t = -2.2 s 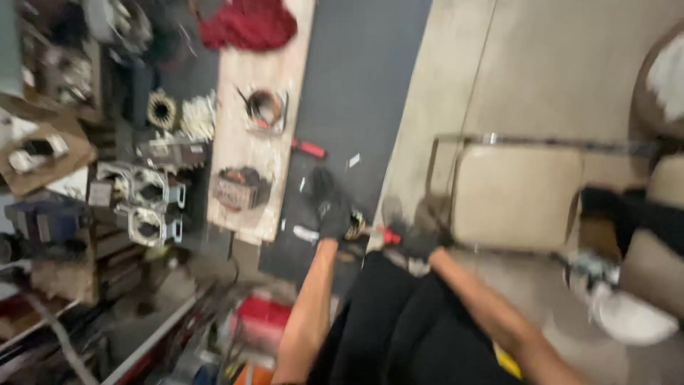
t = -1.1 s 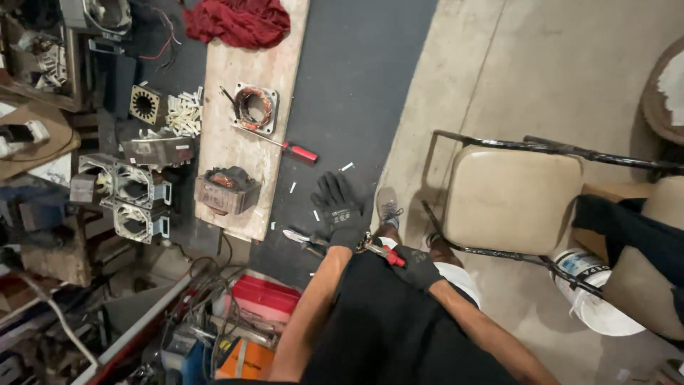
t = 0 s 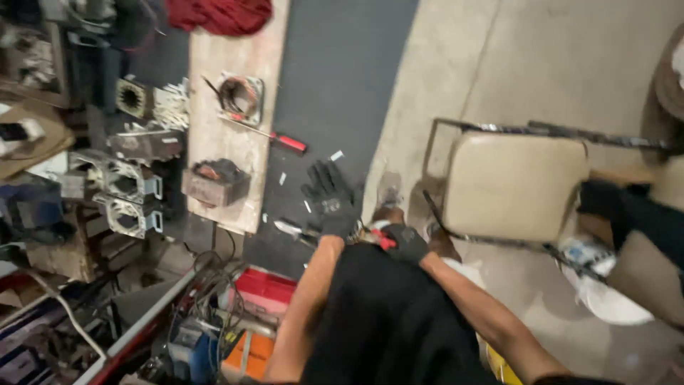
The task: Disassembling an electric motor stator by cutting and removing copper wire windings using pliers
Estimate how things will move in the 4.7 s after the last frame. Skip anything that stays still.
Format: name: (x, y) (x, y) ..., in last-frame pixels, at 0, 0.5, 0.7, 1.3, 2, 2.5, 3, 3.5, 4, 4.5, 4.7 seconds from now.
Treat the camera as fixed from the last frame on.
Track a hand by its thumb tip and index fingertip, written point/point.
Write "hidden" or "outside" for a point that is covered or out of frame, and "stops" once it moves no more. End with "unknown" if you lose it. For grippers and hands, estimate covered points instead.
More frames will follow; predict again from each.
red-handled pliers: (382, 238) (370, 241) (376, 251) (376, 235) (363, 208) (378, 228) (396, 255) (380, 328) (374, 334) (368, 370) (359, 371)
round stator with copper windings: (356, 230) (343, 234) (348, 241) (352, 233) (345, 224) (340, 228) (355, 221) (334, 278) (331, 286) (328, 304) (341, 294)
left hand: (363, 193)/(332, 166) (374, 186)/(348, 158) (367, 187)/(340, 160) (360, 200)/(333, 174) (342, 191)/(327, 168) (345, 230)/(329, 198) (364, 235)/(347, 208) (339, 272)/(323, 258) (326, 281)/(321, 273) (332, 308)/(317, 290) (339, 290)/(329, 282)
right hand: (382, 247)/(381, 231) (386, 246)/(384, 220) (386, 248)/(383, 223) (385, 259)/(382, 240) (363, 231)/(361, 211) (384, 238)/(382, 221) (410, 269)/(396, 244) (390, 365)/(371, 327) (388, 378)/(369, 324) outside/(361, 368) outside/(352, 370)

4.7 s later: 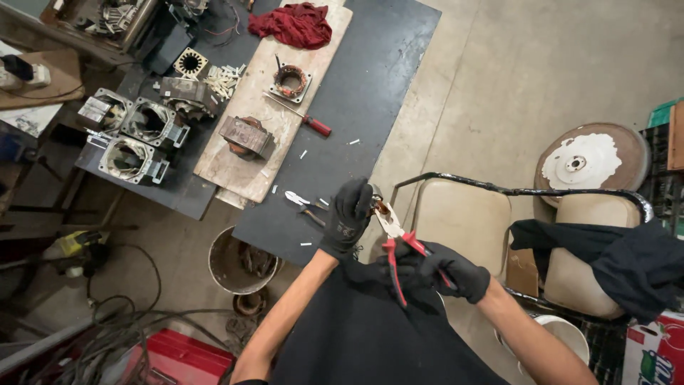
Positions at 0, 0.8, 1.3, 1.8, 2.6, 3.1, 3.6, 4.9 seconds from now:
red-handled pliers: (400, 241) (395, 234) (403, 228) (426, 234) (436, 240) (441, 233) (427, 266) (421, 264)
round stator with copper windings: (374, 201) (368, 199) (381, 185) (393, 178) (401, 183) (386, 193) (370, 227) (353, 209)
left hand: (370, 203)/(369, 183) (371, 197)/(378, 185) (386, 184)/(392, 165) (388, 177)/(400, 155) (397, 200)/(410, 181) (400, 225)/(374, 165) (391, 256)/(371, 199) (371, 240)/(370, 191)
right hand: (419, 279)/(389, 250) (394, 264)/(385, 258) (409, 245)/(396, 236) (429, 261)/(407, 243) (451, 271)/(419, 250) (453, 247)/(438, 217) (422, 275)/(416, 255) (429, 292)/(404, 243)

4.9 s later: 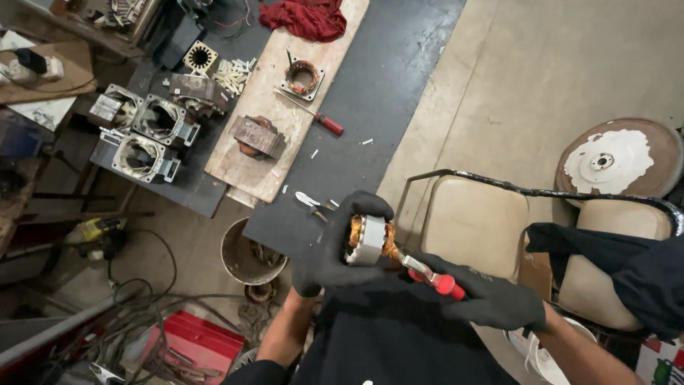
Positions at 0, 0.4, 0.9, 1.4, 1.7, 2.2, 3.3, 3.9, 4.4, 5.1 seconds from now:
red-handled pliers: (436, 280) (436, 272) (404, 240) (384, 234) (381, 240) (384, 245) (365, 222) (373, 217) (362, 223) (404, 221)
round stator with copper windings: (369, 240) (375, 237) (374, 211) (370, 207) (367, 213) (378, 214) (354, 203) (354, 199) (348, 200) (347, 186)
left hand: (386, 268)/(387, 215) (394, 260)/(390, 214) (383, 221)/(379, 189) (376, 180)/(374, 197) (364, 180)/(362, 193) (377, 187)/(373, 202) (335, 164)/(333, 181) (350, 204)/(335, 200) (337, 208)/(335, 200) (336, 174)/(335, 182)
right hand: (443, 310)/(419, 256) (437, 286)/(423, 247) (399, 259)/(406, 257) (376, 245)/(383, 248) (375, 249)/(376, 250) (388, 259)/(382, 250) (358, 229)/(360, 227) (362, 223)/(363, 234) (357, 230)/(356, 236) (399, 230)/(394, 221)

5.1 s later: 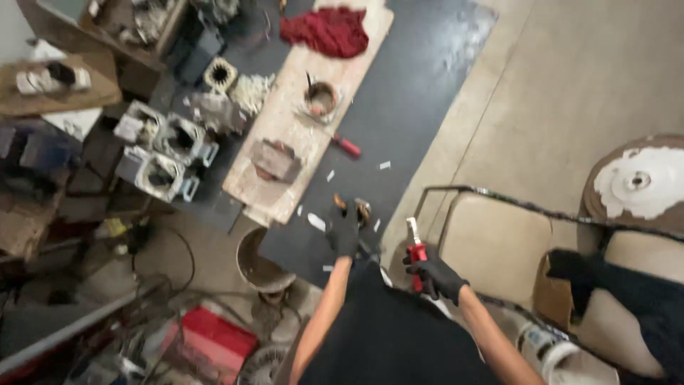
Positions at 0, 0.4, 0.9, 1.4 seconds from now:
red-handled pliers: (417, 251) (365, 183) (366, 177) (366, 177)
round stator with copper windings: (360, 213) (348, 207) (348, 201) hidden
left hand: (350, 201)/(349, 207) (346, 202)/(345, 202) (313, 197)/(309, 191) (329, 159)/(333, 155)
right hand: (412, 262)/(407, 250) (369, 198)/(368, 170) (379, 171)/(360, 173) (407, 117)/(378, 104)

